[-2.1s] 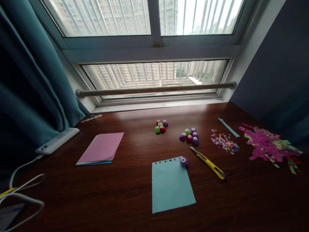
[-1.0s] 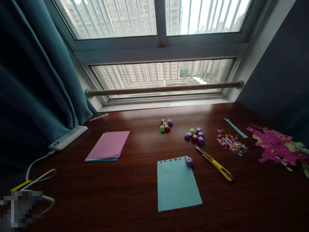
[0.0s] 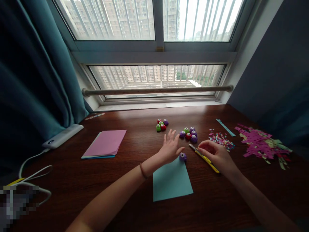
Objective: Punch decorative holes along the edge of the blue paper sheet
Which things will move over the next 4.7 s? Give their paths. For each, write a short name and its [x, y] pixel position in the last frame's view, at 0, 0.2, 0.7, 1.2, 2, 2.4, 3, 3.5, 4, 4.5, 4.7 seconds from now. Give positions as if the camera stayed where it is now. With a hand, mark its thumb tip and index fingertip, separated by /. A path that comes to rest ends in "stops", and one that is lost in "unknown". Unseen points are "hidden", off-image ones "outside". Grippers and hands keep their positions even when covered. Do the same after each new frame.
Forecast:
purple craft punch: [183, 157] [183, 157] [183, 157] [183, 157] [183, 157] [188, 149] [201, 141] stops
left hand: [184, 147]/[180, 135] [182, 165]/[187, 149] [182, 173]/[181, 148] [183, 173]/[184, 155] [181, 175]/[180, 150] [180, 175]/[180, 149] [180, 175]/[181, 153] [180, 175]/[179, 151] [181, 176]/[180, 152] [181, 176]/[181, 156] [181, 175]/[181, 158]
right hand: [198, 148]/[199, 147] [202, 153]/[200, 150] [190, 140]/[186, 136] [180, 138]/[178, 132] [182, 147]/[180, 142] [191, 152]/[187, 140] [202, 143]/[203, 134] [184, 154]/[184, 156] [181, 157]/[181, 159] stops

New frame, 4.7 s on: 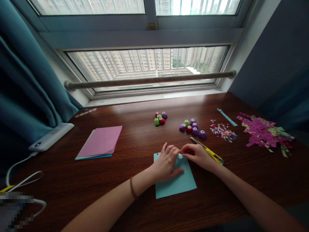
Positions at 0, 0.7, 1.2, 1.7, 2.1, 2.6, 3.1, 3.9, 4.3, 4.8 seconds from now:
left hand: [184, 171]/[183, 153] [184, 171]/[182, 157] [184, 171]/[182, 156] [184, 171]/[182, 156] [184, 171]/[182, 152] [184, 171]/[182, 151] [185, 171]/[183, 152] [184, 172]/[180, 160] [182, 181]/[181, 161] [181, 182]/[182, 158]
right hand: [183, 155]/[182, 154] [185, 153]/[181, 150] [186, 152]/[181, 144] [186, 153]/[180, 144] [201, 135]/[199, 129] [233, 122]/[231, 120] [207, 131]/[204, 130] [201, 132]/[196, 131] [170, 127]/[167, 124] [164, 123]/[162, 119]

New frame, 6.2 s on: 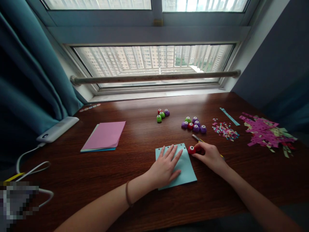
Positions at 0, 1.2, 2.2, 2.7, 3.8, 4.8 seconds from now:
red craft punch: [192, 150] [188, 153] [189, 154] [189, 154] [189, 154] [193, 138]
right hand: [193, 153]/[194, 151] [190, 155]/[187, 150] [199, 130]/[194, 127] [177, 130]/[178, 124] [179, 129]/[177, 127] [194, 141]/[193, 136]

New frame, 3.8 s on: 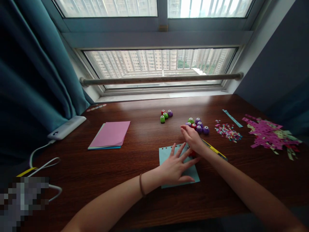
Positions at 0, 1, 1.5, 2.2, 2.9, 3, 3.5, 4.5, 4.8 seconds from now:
red craft punch: [193, 153] [196, 138] [186, 130] stops
left hand: [196, 183]/[200, 159] [194, 178]/[198, 160] [193, 176]/[187, 162] [190, 164]/[181, 166] [184, 155]/[189, 162] [183, 155]/[187, 162] [185, 156]/[188, 163] stops
right hand: [182, 129]/[181, 127] [197, 141]/[196, 136] [186, 131]/[187, 129] [187, 146]/[187, 144] [186, 149]/[184, 148] [186, 151]/[185, 149] [184, 154]/[184, 151] stops

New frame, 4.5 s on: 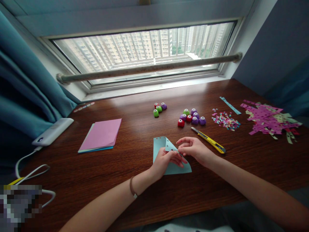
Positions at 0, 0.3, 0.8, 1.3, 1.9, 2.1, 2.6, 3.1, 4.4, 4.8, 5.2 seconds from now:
left hand: [178, 153]/[184, 159] [178, 154]/[183, 160] [178, 153]/[182, 160] [178, 153]/[182, 160] [177, 148]/[182, 157] [179, 149]/[184, 150] [180, 150]/[184, 146] [187, 167]/[192, 158] [191, 177]/[191, 168] [188, 173]/[184, 172] [185, 170]/[180, 170]
right hand: [179, 151]/[177, 144] [179, 151]/[177, 145] [178, 151]/[178, 144] [178, 151]/[177, 141] [197, 128]/[196, 124] [218, 118]/[220, 116] [228, 116]/[229, 115] [226, 115]/[226, 114] [183, 132]/[178, 131] [159, 114]/[152, 113] [156, 112]/[154, 114]

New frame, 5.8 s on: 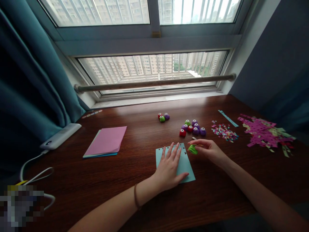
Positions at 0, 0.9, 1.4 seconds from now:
green craft punch: [193, 150] [191, 153] [189, 155]
right hand: [196, 148]/[191, 143] [192, 155]/[189, 151] [190, 158]/[188, 153]

